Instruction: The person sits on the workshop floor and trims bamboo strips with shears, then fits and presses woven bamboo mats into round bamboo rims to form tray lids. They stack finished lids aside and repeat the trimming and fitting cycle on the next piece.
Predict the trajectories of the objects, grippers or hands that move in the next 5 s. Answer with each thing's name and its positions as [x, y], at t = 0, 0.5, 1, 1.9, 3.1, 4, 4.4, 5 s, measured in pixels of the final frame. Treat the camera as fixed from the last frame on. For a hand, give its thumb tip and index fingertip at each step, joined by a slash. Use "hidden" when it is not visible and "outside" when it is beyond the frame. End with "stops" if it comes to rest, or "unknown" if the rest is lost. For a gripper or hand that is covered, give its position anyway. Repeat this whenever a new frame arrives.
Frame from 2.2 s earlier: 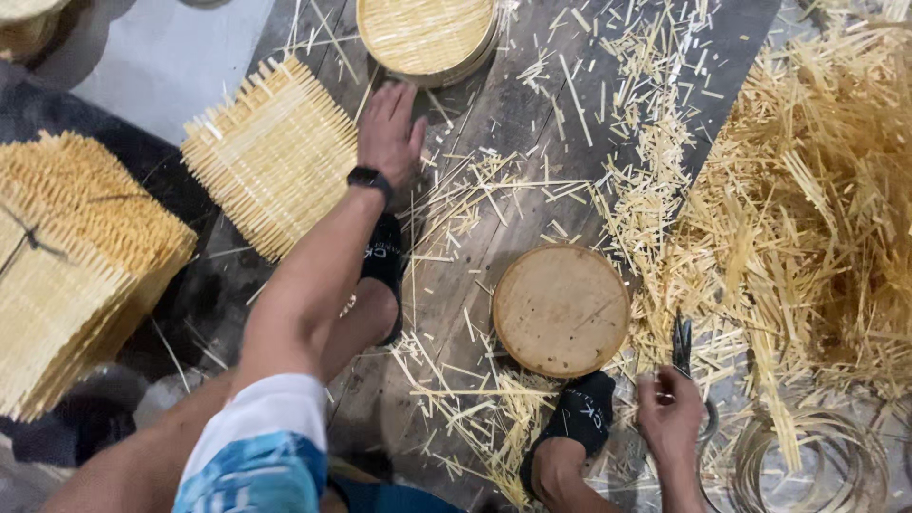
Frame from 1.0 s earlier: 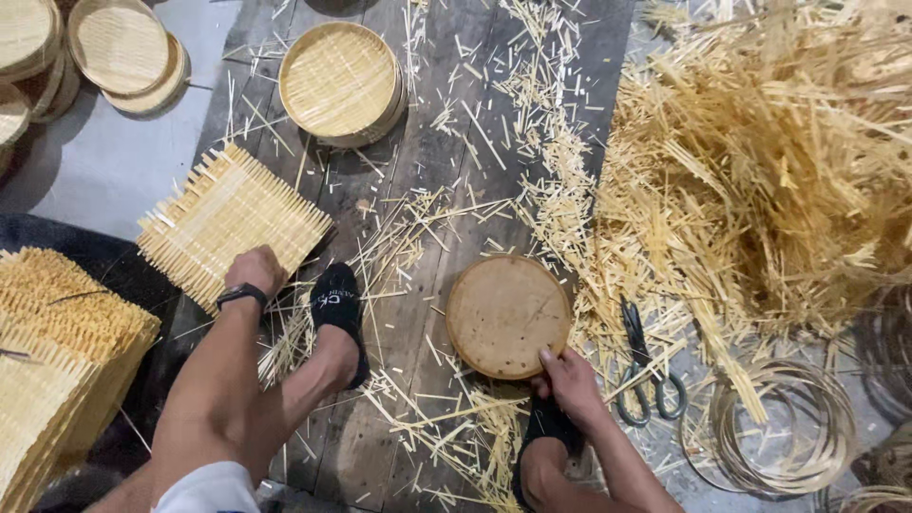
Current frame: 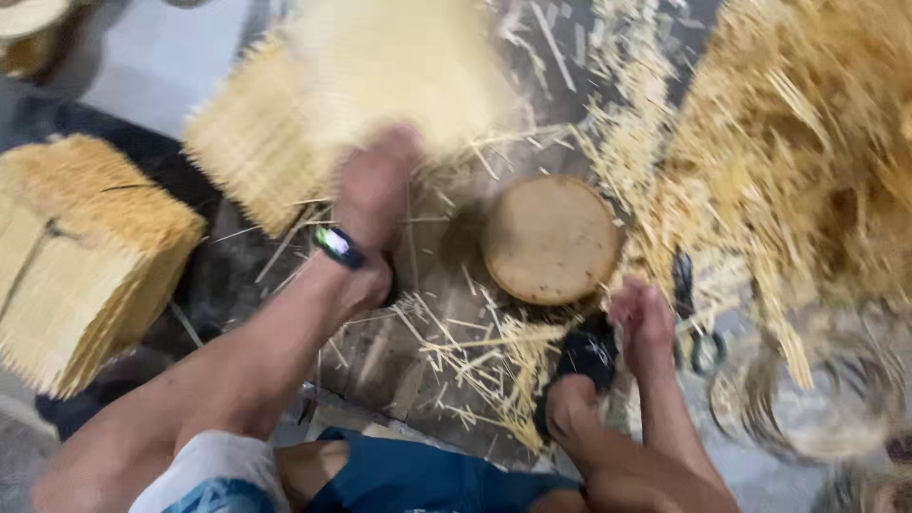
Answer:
woven bamboo mat: [402, 71] [554, 250] [557, 261] stops
bamboo rim hoop: hidden hidden hidden hidden [590, 281] [549, 247] stops
left hand: [397, 177]/[407, 154] [486, 234]/[474, 214] [442, 221]/[414, 193] [626, 291]/[649, 265] [554, 153]/[531, 183] [490, 217]/[486, 208] [492, 220]/[487, 213] [494, 223]/[489, 216]
right hand: [650, 287]/[622, 290] [600, 275]/[606, 269] [766, 395]/[807, 410] [853, 455]/[876, 431] [722, 219]/[700, 263] [617, 261]/[631, 252] stops

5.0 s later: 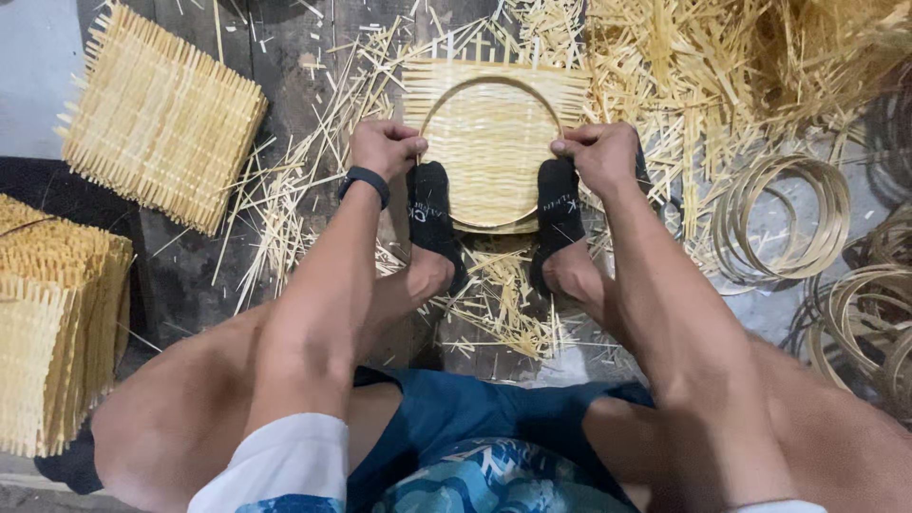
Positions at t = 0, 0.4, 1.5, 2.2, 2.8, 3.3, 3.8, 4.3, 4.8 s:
woven bamboo mat: [492, 145] [519, 138] [498, 123] [496, 132] [519, 140] [527, 143] [526, 151] [523, 140] [521, 153]
round wooden mold: hidden hidden hidden [492, 138] [510, 146] [519, 151] [517, 162] [516, 151] [515, 163]
bamboo rim hoop: [489, 151] [507, 153] [496, 120] [491, 138] [512, 147] [518, 151] [515, 159] [513, 148] [513, 160]
metal shears: [643, 168] [643, 168] [643, 168] [664, 207] [583, 140] [600, 133] [576, 128] [596, 127] [578, 126]
left hand: [426, 140]/[419, 134] [499, 86]/[502, 79] [500, 103]/[478, 66] [533, 150]/[498, 101] [554, 162]/[505, 104] [543, 190]/[544, 116] [517, 217]/[552, 143] [549, 185]/[532, 120] [522, 214]/[541, 151]
right hand: [555, 143]/[565, 133] [451, 226]/[459, 164] [700, 122]/[708, 126] [640, 233]/[640, 225] [608, 155]/[628, 143] [602, 148]/[636, 137] [603, 149]/[627, 137] [614, 139]/[635, 136] [608, 142]/[638, 137]

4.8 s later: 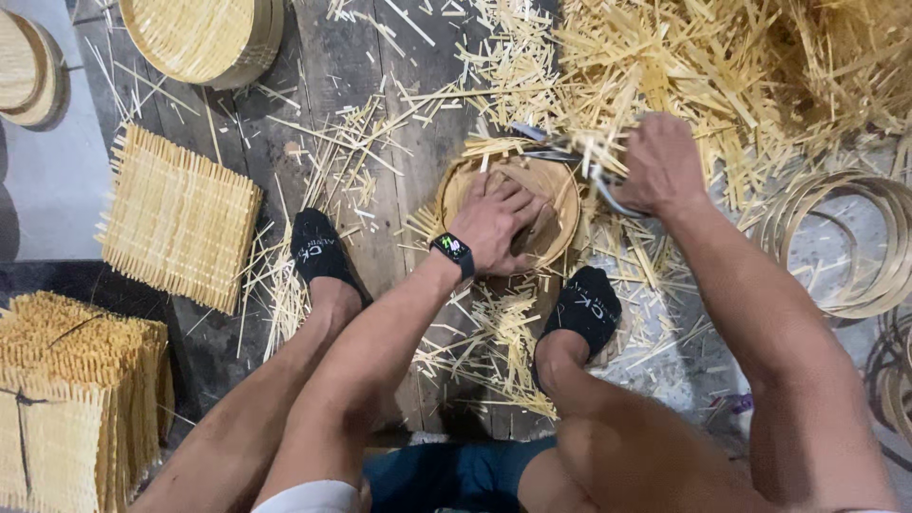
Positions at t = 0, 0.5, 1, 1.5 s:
metal shears: [581, 157] [592, 156] [605, 158] [590, 160]
left hand: [524, 263]/[537, 195] [550, 228]/[509, 162] [517, 257]/[542, 186] [553, 231]/[517, 160]

